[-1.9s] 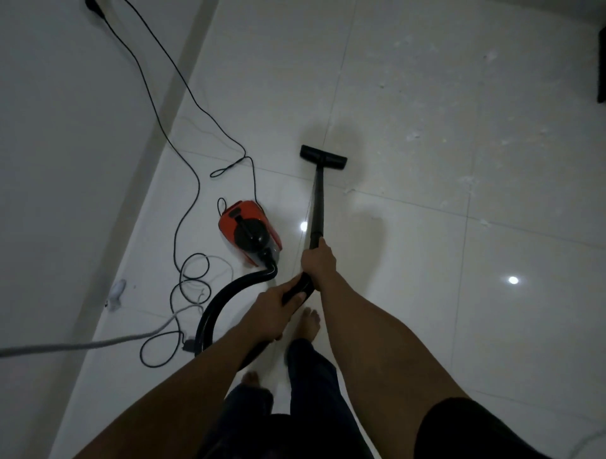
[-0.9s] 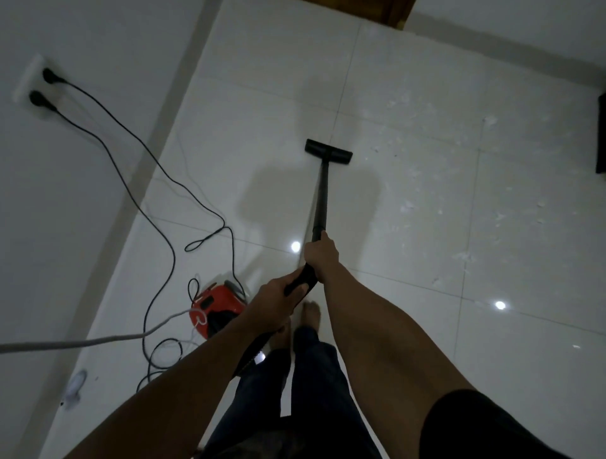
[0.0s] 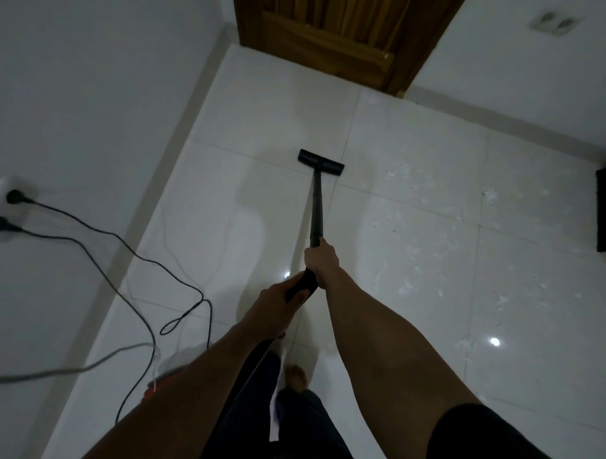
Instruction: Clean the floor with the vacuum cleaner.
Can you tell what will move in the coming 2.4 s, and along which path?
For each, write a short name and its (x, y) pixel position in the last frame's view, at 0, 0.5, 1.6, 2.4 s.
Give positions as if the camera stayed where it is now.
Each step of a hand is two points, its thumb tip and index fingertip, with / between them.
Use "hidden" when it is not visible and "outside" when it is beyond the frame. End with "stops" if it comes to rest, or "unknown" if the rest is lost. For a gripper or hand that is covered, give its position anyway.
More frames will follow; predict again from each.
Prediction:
black vacuum wand with floor nozzle: (317, 220) (324, 155) (360, 79) (343, 97)
left hand: (307, 286)/(309, 264) (311, 205)/(312, 190) (353, 124)/(349, 116) (327, 153)/(324, 144)
right hand: (310, 252)/(321, 236) (316, 189)/(327, 180) (351, 116)/(361, 110) (332, 138)/(343, 129)

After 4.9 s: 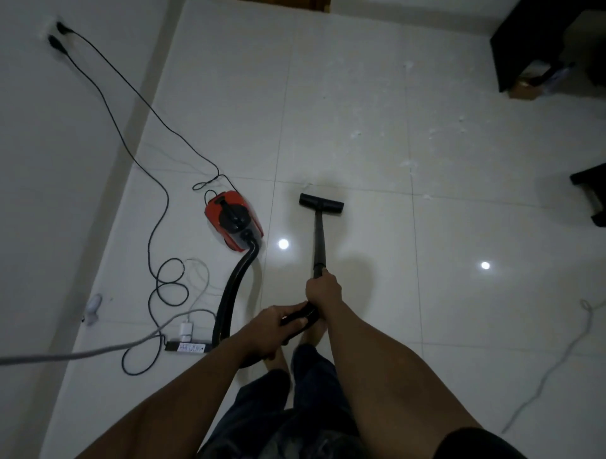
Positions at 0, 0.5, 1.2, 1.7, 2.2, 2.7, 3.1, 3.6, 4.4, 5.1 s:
black vacuum wand with floor nozzle: (320, 256) (324, 243) (345, 215) (338, 186) (332, 134) (324, 90) (331, 55) (320, 20) outside outside
left hand: (307, 316)/(312, 298) (326, 298)/(328, 284) (347, 274)/(349, 267) (346, 242)/(345, 241) (337, 172)/(334, 178) (329, 120)/(328, 127) (340, 76)/(339, 80) (327, 40)/(327, 38) outside/(316, 0) outside
right hand: (315, 282)/(325, 269) (322, 271)/(328, 258) (340, 253)/(348, 240) (335, 225)/(342, 210) (327, 172)/(337, 162) (324, 124)/(330, 116) (330, 88)/(336, 82) (321, 51)/(325, 45) (318, 14)/(324, 12) outside

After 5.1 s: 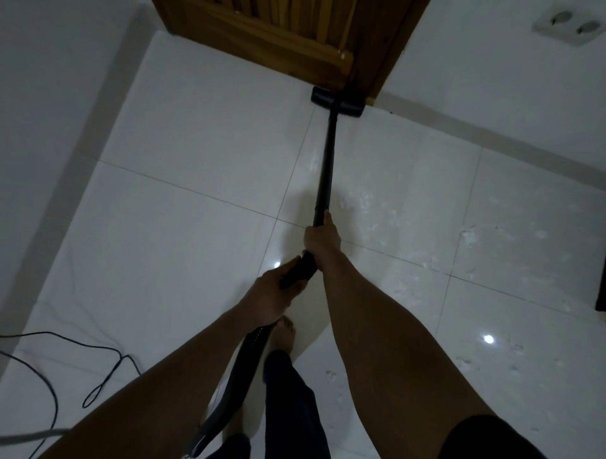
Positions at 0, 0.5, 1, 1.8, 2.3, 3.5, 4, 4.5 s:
black vacuum wand with floor nozzle: (325, 187) (314, 223) (262, 401) outside outside outside outside outside
left hand: (305, 278)/(301, 253) (280, 328)/(275, 299) outside outside outside outside outside outside
right hand: (312, 230)/(330, 208) (298, 271)/(321, 248) (244, 434)/(277, 397) outside outside outside outside outside

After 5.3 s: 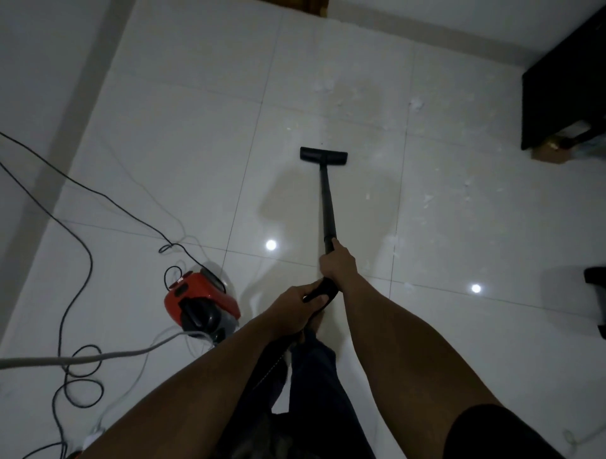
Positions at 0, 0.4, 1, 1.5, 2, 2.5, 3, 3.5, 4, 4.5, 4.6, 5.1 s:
black vacuum wand with floor nozzle: (329, 221) (324, 162) (339, 92) (328, 42) outside outside outside outside outside (337, 51) (339, 65) (355, 189)
red and black vacuum canister: (202, 306) (202, 306) (202, 306) hidden hidden hidden hidden hidden hidden (217, 170) (223, 185) (237, 262)
left hand: (325, 294)/(329, 283) (319, 223)/(316, 214) (337, 138)/(329, 135) (321, 81)/(317, 81) (319, 31)/(315, 37) outside outside outside/(321, 1) (317, 15)/(311, 16) (311, 115)/(308, 110) (315, 133)/(313, 125) (337, 279)/(334, 257)
right hand: (326, 256)/(335, 235) (321, 202)/(330, 185) (335, 132)/(341, 118) (323, 82)/(332, 72) (322, 37)/(331, 30) (328, 4)/outside (332, 3)/(342, 2) outside/(338, 3) (316, 12)/(336, 16) (318, 97)/(336, 90) (320, 113)/(338, 104) (338, 232)/(353, 215)

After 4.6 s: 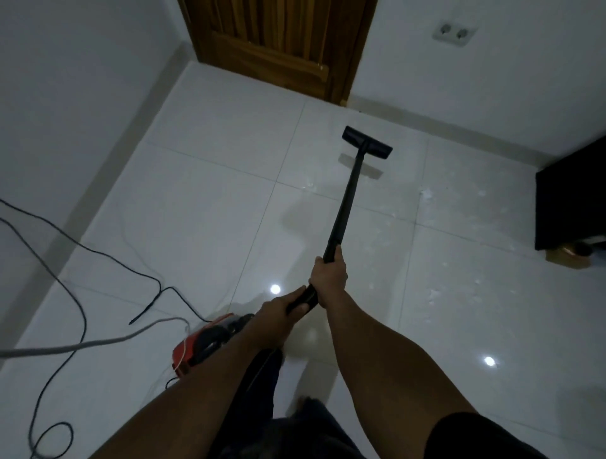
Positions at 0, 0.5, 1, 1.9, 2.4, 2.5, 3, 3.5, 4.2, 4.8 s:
black vacuum wand with floor nozzle: (341, 221) (344, 369) outside outside outside outside outside outside (418, 380) (423, 267)
red and black vacuum canister: (207, 344) (205, 453) outside outside (228, 391) (228, 391) (228, 391) (228, 391) (229, 388) (231, 377)
left hand: (308, 303)/(309, 285) outside/(312, 458) outside outside outside outside outside outside outside (438, 340)/(420, 317)
right hand: (320, 257)/(340, 245) (323, 404)/(342, 378) outside outside outside outside outside outside (401, 408)/(410, 381) (411, 297)/(416, 280)

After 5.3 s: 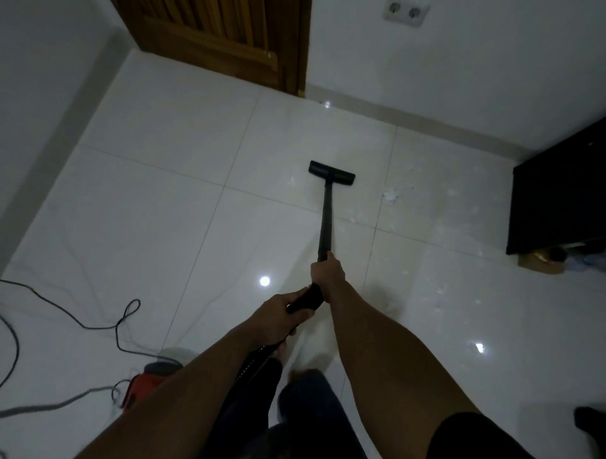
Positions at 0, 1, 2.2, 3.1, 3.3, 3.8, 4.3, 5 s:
black vacuum wand with floor nozzle: (326, 235) (350, 118) (323, 235) outside outside outside outside outside
red and black vacuum canister: (149, 385) hidden (171, 358) (189, 390) (195, 394) (195, 429) stops
left hand: (312, 308)/(312, 287) (340, 164)/(338, 157) (273, 325)/(283, 302) outside outside outside outside outside
right hand: (317, 265)/(328, 251) (339, 160)/(351, 152) (303, 265)/(325, 255) outside outside outside outside outside

